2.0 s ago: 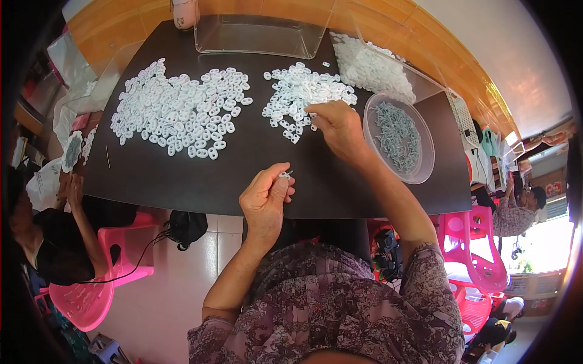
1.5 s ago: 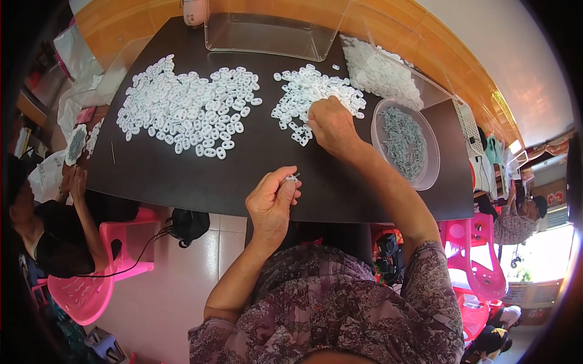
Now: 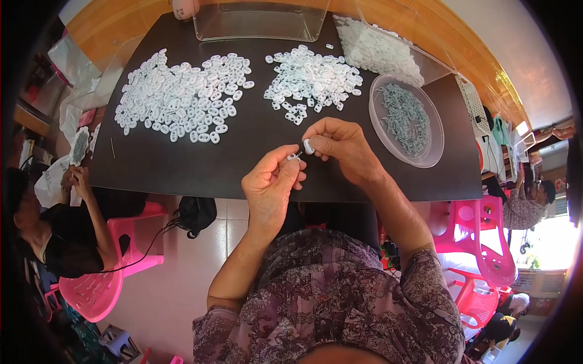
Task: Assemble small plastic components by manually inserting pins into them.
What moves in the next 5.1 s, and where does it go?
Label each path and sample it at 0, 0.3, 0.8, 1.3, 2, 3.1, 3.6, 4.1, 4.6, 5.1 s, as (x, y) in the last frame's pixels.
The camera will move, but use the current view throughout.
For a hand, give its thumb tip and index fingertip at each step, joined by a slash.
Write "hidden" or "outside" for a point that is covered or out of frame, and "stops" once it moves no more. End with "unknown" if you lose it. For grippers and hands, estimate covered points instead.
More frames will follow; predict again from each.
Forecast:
white plastic piece with grey pin: (293, 157) (291, 159) (289, 159) (287, 158) (290, 157) (288, 167) (285, 169) (288, 174) (320, 148) hidden
white oval plastic cover: (308, 147) (303, 149) (298, 150) (292, 152) (290, 152) (285, 161) (283, 164) (286, 172) (319, 147) hidden
left hand: (295, 162)/(296, 146) (293, 163)/(295, 148) (290, 163)/(293, 151) (289, 161)/(291, 148) (287, 156)/(284, 141) (276, 166)/(279, 152) (270, 170)/(276, 160) (274, 177)/(278, 167) (296, 161)/(300, 146) (285, 126)/(285, 119)
right hand: (312, 142)/(307, 140) (308, 144)/(302, 141) (302, 146)/(298, 143) (297, 148)/(294, 148) (298, 170)/(292, 149) (291, 171)/(291, 153) (283, 173)/(289, 156) (284, 176)/(288, 164) (326, 147)/(330, 139) (412, 32)/(414, 27)

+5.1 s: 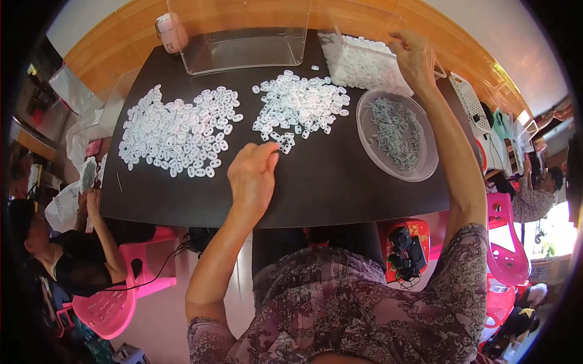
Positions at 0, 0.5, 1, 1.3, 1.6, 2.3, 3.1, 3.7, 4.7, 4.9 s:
small white two-hole plastic piece: hidden hidden (297, 167) (296, 172) (298, 172) (290, 182) (283, 182) stops
small grey pin: hidden hidden hidden hidden (356, 141) (296, 182) hidden hidden (285, 183) (286, 183)
left hand: (275, 156)/(273, 150) (287, 155)/(284, 152) (295, 170)/(295, 162) (296, 173)/(295, 169) (299, 172)/(301, 169) (292, 180)/(294, 178) (285, 184)/(287, 179) (279, 185)/(282, 180) stops
right hand: (392, 43)/(394, 37) (386, 110)/(386, 108) (366, 143)/(368, 144) (369, 141)/(372, 141) (362, 145)/(361, 140) (301, 183)/(300, 176) (296, 176)/(295, 175) (288, 178)/(290, 178) (291, 118)/(288, 115) (289, 114)/(287, 112)

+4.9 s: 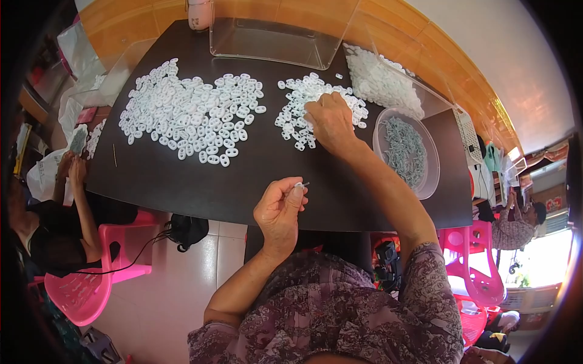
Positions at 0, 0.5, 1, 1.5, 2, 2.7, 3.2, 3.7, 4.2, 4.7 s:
white oval plastic cover: hidden hidden hidden (303, 129) (318, 157) (312, 175) (307, 177) (302, 179) stops
right hand: (311, 116)/(310, 113) (316, 123)/(317, 122) (318, 122)/(316, 117) (308, 126)/(309, 122) (321, 157)/(318, 152) (318, 173)/(313, 168) (313, 178)/(309, 171) (311, 182)/(307, 174) (309, 191)/(305, 172) (308, 191)/(303, 173)

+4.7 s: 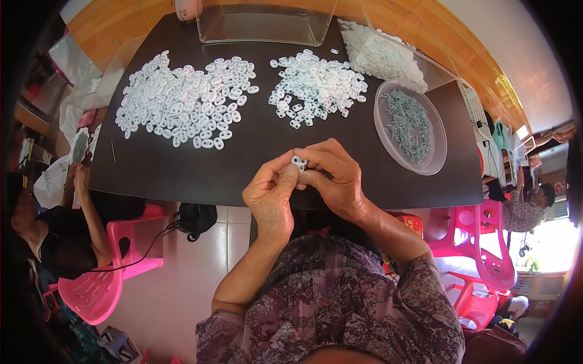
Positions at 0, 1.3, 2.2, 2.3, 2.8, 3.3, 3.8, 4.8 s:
small white two-hole plastic piece: (301, 167) (297, 174) (296, 178) (296, 178) (297, 180) (296, 185) (298, 184) (292, 178)
white oval plastic cover: (298, 161) (294, 168) (295, 173) (295, 173) (295, 175) (293, 176) (294, 174) (290, 172)
left hand: (293, 166)/(293, 153) (285, 175)/(286, 161) (286, 179)/(291, 165) (286, 179)/(291, 165) (287, 183)/(290, 168) (285, 184)/(286, 169) (289, 182)/(288, 166) (282, 179)/(283, 163)
right hand: (307, 169)/(299, 151) (295, 178)/(297, 157) (297, 181)/(300, 163) (298, 181)/(301, 163) (297, 185)/(302, 164) (301, 183)/(300, 166) (306, 171)/(300, 165) (298, 181)/(295, 164)

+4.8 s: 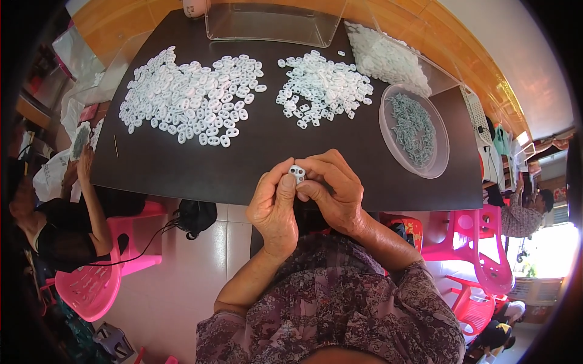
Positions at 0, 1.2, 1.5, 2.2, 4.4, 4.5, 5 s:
left hand: (290, 178)/(290, 162) (288, 184)/(291, 168) (285, 182)/(290, 170) (281, 181)/(290, 174) (293, 132)/(296, 125) (289, 133)/(291, 125) (291, 140)/(286, 134)
right hand: (304, 181)/(302, 163) (299, 183)/(302, 166) (299, 182)/(301, 168) (300, 180)/(300, 169) (412, 112)/(412, 109) (411, 122)/(411, 119) (386, 134)/(388, 135)

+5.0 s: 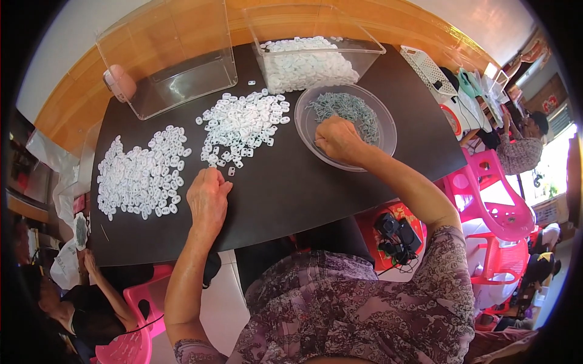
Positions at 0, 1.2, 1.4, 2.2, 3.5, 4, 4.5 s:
left hand: (227, 186)/(218, 184) (242, 203)/(237, 201) (242, 203)/(237, 202) (240, 203)/(238, 202) (237, 207)/(240, 202) (238, 210)/(239, 206) (237, 209)/(238, 207)
right hand: (320, 140)/(323, 141) (321, 140)/(318, 135) (322, 136)/(319, 135) (321, 145)/(322, 143) (256, 204)/(251, 197) (248, 209)/(245, 201) (243, 208)/(242, 201)

